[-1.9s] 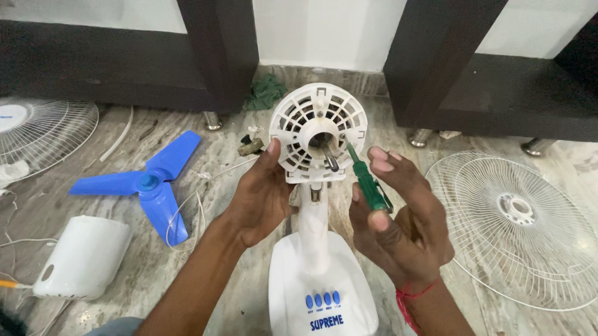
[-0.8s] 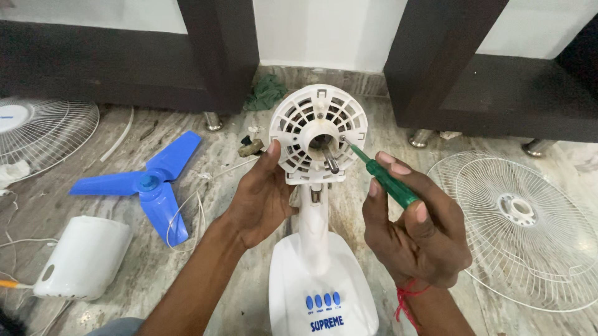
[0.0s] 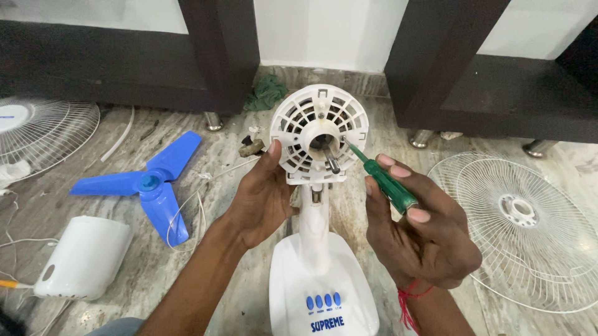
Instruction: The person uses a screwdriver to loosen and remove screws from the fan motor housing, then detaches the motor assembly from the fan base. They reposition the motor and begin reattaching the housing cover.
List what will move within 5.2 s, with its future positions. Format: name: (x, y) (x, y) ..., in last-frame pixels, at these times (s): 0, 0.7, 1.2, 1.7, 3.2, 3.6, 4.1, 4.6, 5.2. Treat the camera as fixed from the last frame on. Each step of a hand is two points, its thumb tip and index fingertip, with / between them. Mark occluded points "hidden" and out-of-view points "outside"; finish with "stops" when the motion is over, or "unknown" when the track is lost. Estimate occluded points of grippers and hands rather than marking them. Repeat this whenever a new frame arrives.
green screwdriver: (384, 179) (370, 185) (382, 173) (383, 175) (382, 190) (390, 191) (407, 178) (412, 182) (422, 177)
white table fan body with motor: (317, 183) (315, 181) (315, 181) (316, 182) (317, 190) (317, 192) (319, 197) (324, 202) (325, 205)
left hand: (273, 144)/(312, 146) (271, 144)/(311, 144) (272, 143)/(311, 143) (271, 143)/(313, 145) (322, 192)/(311, 169) (336, 210)/(324, 175) (338, 212)/(337, 191) (340, 216)/(333, 188) (342, 216)/(335, 187)
right hand: (371, 187)/(405, 191) (355, 191)/(374, 209) (370, 182)/(404, 190) (371, 183)/(408, 192) (347, 165)/(354, 152) (342, 167)/(355, 154) (354, 172)/(374, 145) (356, 178)/(380, 154) (360, 179)/(381, 156)

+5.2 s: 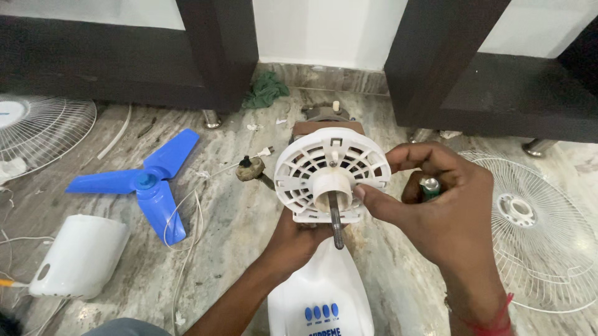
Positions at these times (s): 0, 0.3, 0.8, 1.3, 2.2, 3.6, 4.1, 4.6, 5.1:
green screwdriver: (430, 189) (432, 181) (439, 190) (444, 194) (409, 185) (444, 200) (378, 197) (378, 208) (396, 207)
white table fan body with motor: (326, 214) (324, 212) (327, 229) (326, 231) (321, 210) (320, 193) stops
left hand: (343, 223)/(336, 192) (340, 221)/(334, 192) (346, 242)/(342, 212) (346, 246)/(339, 214) (341, 226)/(333, 183) (323, 184)/(323, 172) (322, 187)/(325, 176) (325, 194)/(327, 178) (325, 196)/(328, 178)
right hand: (363, 189)/(386, 164) (362, 187)/(380, 164) (371, 214)/(393, 197) (376, 215)/(386, 183) (361, 180)/(367, 161) (414, 191)/(430, 177) (361, 178)/(367, 158) stops

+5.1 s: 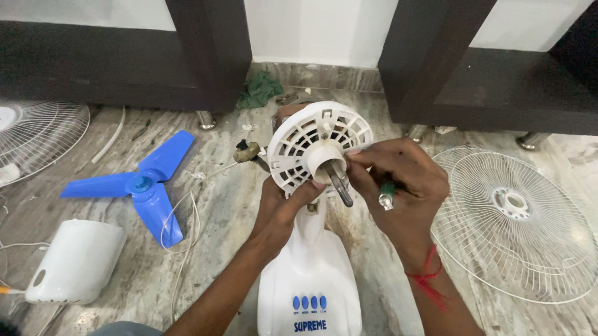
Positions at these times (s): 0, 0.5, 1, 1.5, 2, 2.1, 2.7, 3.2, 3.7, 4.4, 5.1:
green screwdriver: (387, 193) (372, 200) (369, 205) (373, 199) (375, 196) (383, 193) (366, 206) (369, 212) (369, 211) (395, 194) (400, 201)
left hand: (318, 186)/(321, 170) (317, 187)/(322, 172) (319, 187)/(322, 170) (318, 187)/(323, 170) (317, 188)/(321, 174) (318, 188)/(322, 173) (318, 188)/(323, 169) (321, 187)/(323, 170) (321, 188)/(323, 169) (329, 204)/(326, 169) (322, 203)/(326, 175)
right hand: (348, 163)/(356, 149) (349, 166)/(356, 153) (348, 165)/(357, 154) (349, 166)/(357, 152) (349, 165)/(360, 153) (350, 164)/(366, 147) (348, 167)/(358, 153) (350, 168)/(355, 153) (353, 166)/(359, 153) (355, 163)/(363, 150) (358, 168)/(370, 152)

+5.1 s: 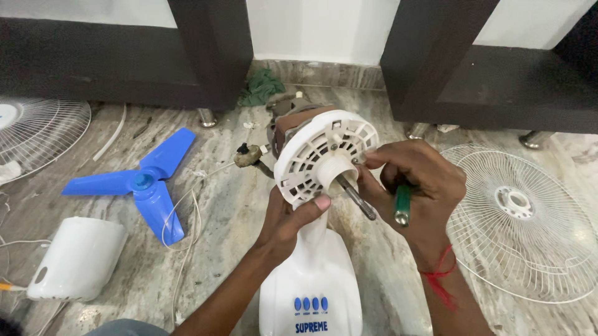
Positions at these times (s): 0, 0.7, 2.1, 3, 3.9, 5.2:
green screwdriver: (403, 203) (461, 175) (405, 199) (400, 198) (407, 188) (398, 191)
left hand: (322, 204)/(327, 175) (321, 189)/(321, 173) (316, 180)/(319, 166) (315, 179)/(320, 167) (316, 182)/(315, 170) (314, 182)/(315, 170)
right hand: (359, 168)/(372, 152) (495, 146)/(447, 170) (374, 194)/(381, 173) (364, 184)/(383, 170) (391, 193)/(438, 187) (395, 195)/(449, 212)

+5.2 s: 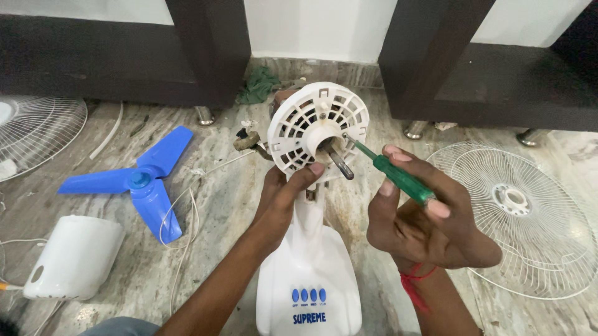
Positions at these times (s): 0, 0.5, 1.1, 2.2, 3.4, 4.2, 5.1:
green screwdriver: (394, 174) (391, 176) (395, 173) (389, 182) (394, 173) (409, 168) (377, 161)
right hand: (391, 179)/(443, 189) (393, 182)/(430, 188) (379, 173)/(434, 183) (371, 184)/(439, 210) (377, 175)/(405, 163) (396, 172)/(448, 188) (374, 157)/(393, 175)

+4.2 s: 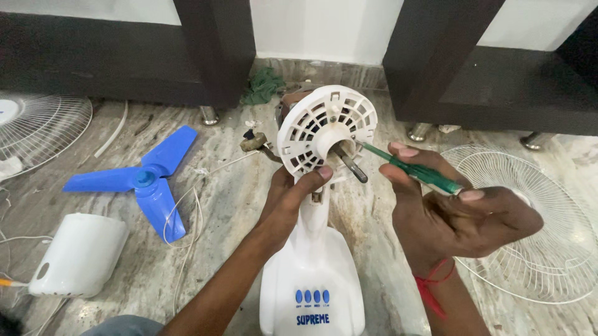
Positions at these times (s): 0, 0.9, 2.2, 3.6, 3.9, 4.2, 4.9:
green screwdriver: (415, 171) (384, 164) (369, 158) (365, 157) (365, 156) (399, 188) (383, 208)
white table fan body with motor: (318, 183) (316, 183) (313, 186) (311, 187) (310, 188) (313, 189) (307, 202)
left hand: (323, 173)/(317, 163) (318, 170)/(318, 161) (314, 174)/(315, 166) (314, 177)/(317, 168) (313, 176)/(314, 164) (311, 175)/(313, 168) (304, 173)/(326, 167)
right hand: (402, 175)/(454, 192) (381, 160)/(400, 178) (378, 182)/(381, 163) (377, 189)/(388, 172) (373, 173)/(388, 163) (419, 174)/(407, 164) (362, 233)/(366, 227)

